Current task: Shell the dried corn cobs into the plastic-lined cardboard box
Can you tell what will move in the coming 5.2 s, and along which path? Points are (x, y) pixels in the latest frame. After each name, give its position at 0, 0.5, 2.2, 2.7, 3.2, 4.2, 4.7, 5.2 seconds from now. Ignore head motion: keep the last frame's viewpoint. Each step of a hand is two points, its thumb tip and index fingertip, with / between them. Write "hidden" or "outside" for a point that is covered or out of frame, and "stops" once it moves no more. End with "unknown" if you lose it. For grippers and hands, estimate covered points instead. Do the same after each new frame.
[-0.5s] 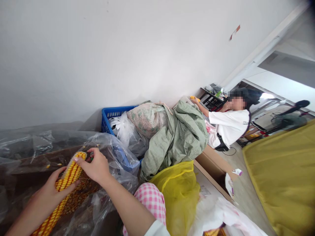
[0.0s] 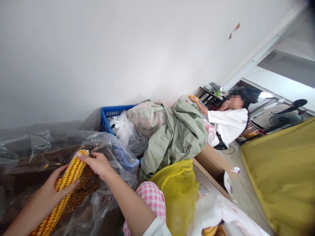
dried yellow corn cob: (62, 194) (68, 197) (60, 205) (73, 192) (66, 205) (56, 198) (55, 200) (46, 202)
right hand: (79, 156)/(83, 160) (81, 161)/(84, 165) (87, 154)/(84, 164) unknown

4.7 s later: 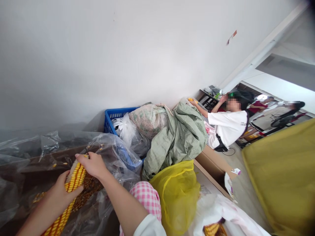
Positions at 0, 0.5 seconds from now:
dried yellow corn cob: (66, 195) (59, 196)
left hand: (82, 181)/(74, 172) (77, 179)/(68, 167)
right hand: (76, 156)/(80, 161) (73, 156)/(72, 158)

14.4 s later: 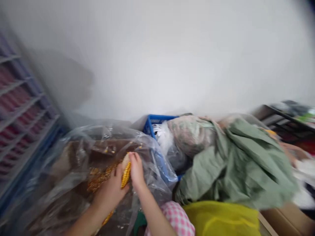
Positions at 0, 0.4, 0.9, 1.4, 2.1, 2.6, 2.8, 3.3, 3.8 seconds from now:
dried yellow corn cob: hidden (113, 172) (117, 170) (118, 169) (118, 182) (118, 189) (119, 185) (119, 185) (123, 177)
small green-handled screwdriver: hidden (135, 160) (133, 160) (131, 160) (129, 165) (131, 170) (131, 167) (127, 168) (135, 162)

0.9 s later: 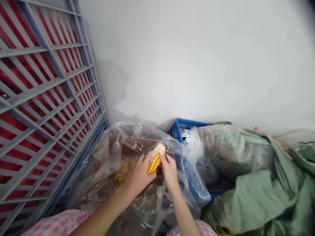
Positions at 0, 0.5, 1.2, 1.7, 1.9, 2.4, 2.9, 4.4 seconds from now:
dried yellow corn cob: (149, 167) (151, 166) (152, 180) (153, 187) (153, 183) (151, 182) (155, 176) (148, 168)
small green-handled screwdriver: (166, 161) (164, 161) (162, 166) (164, 171) (164, 168) (159, 168) (167, 163) (171, 166)
left hand: (152, 170)/(152, 151) (153, 171)/(153, 153) (152, 153)/(158, 152) (152, 152)/(156, 158) (146, 146)/(152, 151) (151, 155)/(150, 160) (152, 157)/(155, 159) (155, 173)/(149, 163)
right hand: (160, 153)/(158, 159) (156, 159)/(157, 154) (149, 171)/(150, 163) (151, 174)/(151, 166) (151, 170)/(151, 161) (148, 172)/(149, 166) (156, 162)/(157, 157) (167, 165)/(171, 172)

